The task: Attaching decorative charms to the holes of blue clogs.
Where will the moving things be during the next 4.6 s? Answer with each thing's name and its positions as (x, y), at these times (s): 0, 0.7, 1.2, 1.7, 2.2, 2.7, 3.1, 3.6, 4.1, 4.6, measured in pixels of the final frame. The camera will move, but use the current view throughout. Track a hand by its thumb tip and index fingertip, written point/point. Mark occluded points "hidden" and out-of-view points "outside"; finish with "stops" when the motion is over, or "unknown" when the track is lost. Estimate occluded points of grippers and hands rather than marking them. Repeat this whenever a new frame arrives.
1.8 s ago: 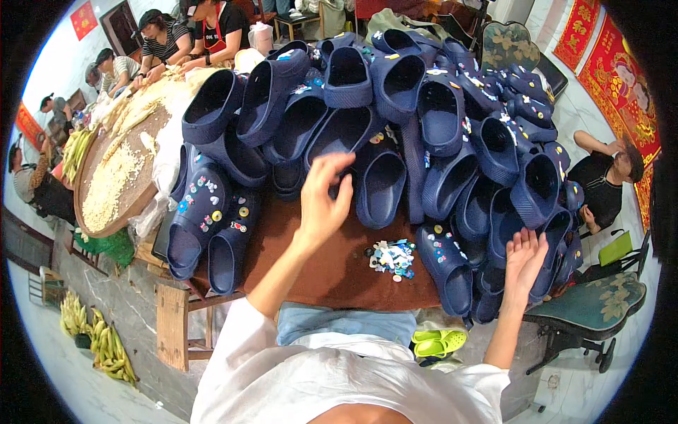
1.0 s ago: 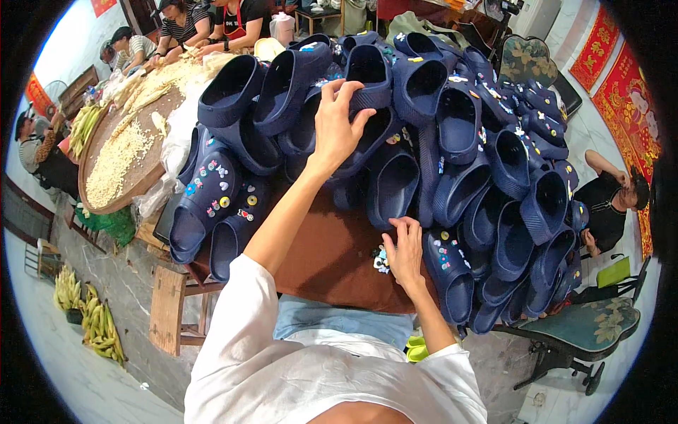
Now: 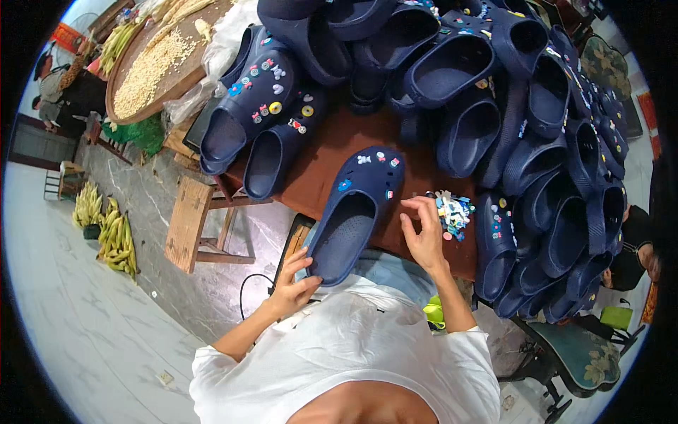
navy blue clog: (355, 210) (364, 185) (362, 181) (360, 182) (364, 178) (358, 180) (353, 190) stops
striped round charm: (390, 194) (390, 194) (393, 179) (393, 176) hidden hidden hidden hidden hidden hidden
pink and green charm: (395, 162) (395, 162) (395, 162) (395, 162) (395, 162) (395, 150) (391, 161) (376, 167) (373, 169) (379, 167)
left hand: (317, 282)/(319, 282) (345, 241)/(346, 218) (374, 189)/(369, 175) (372, 189)/(364, 174) (365, 200)/(364, 175) (359, 159)/(372, 151) (356, 169)/(372, 160) (389, 177)/(393, 163) (391, 166)/(391, 154) (393, 176)/(393, 173)
right hand: (405, 217)/(407, 204) (395, 196)/(398, 183) (380, 192)/(383, 172) (381, 186)/(382, 172) (431, 211)/(431, 194) (396, 163)/(395, 147) (390, 172)/(393, 156) (394, 168)/(394, 153) (398, 166)/(397, 150) (392, 170)/(398, 164)

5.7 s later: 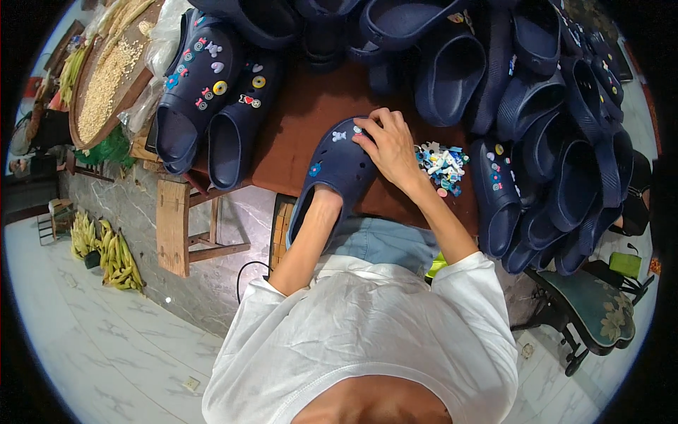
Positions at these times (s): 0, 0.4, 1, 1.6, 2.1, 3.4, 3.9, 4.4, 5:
white bunny charm: (339, 136) (339, 136) (339, 136) (339, 136) (339, 136) (339, 136) (335, 135) (356, 145) hidden
left hand: (367, 161)/(368, 144) (368, 154)/(369, 142) (337, 157)/(345, 144) (301, 181)/(317, 182) (310, 186)/(314, 181) (335, 170)/(341, 156) (327, 151)/(342, 137) (329, 150)/(340, 137) (334, 177)/(334, 169)
right hand: (358, 139)/(360, 121) (355, 137)/(360, 127) (418, 157)/(418, 147) (320, 168)/(319, 161) (312, 177)/(312, 168) (382, 150)/(379, 138) (330, 142)/(333, 130) (358, 149)/(366, 144) (387, 187)/(394, 171)

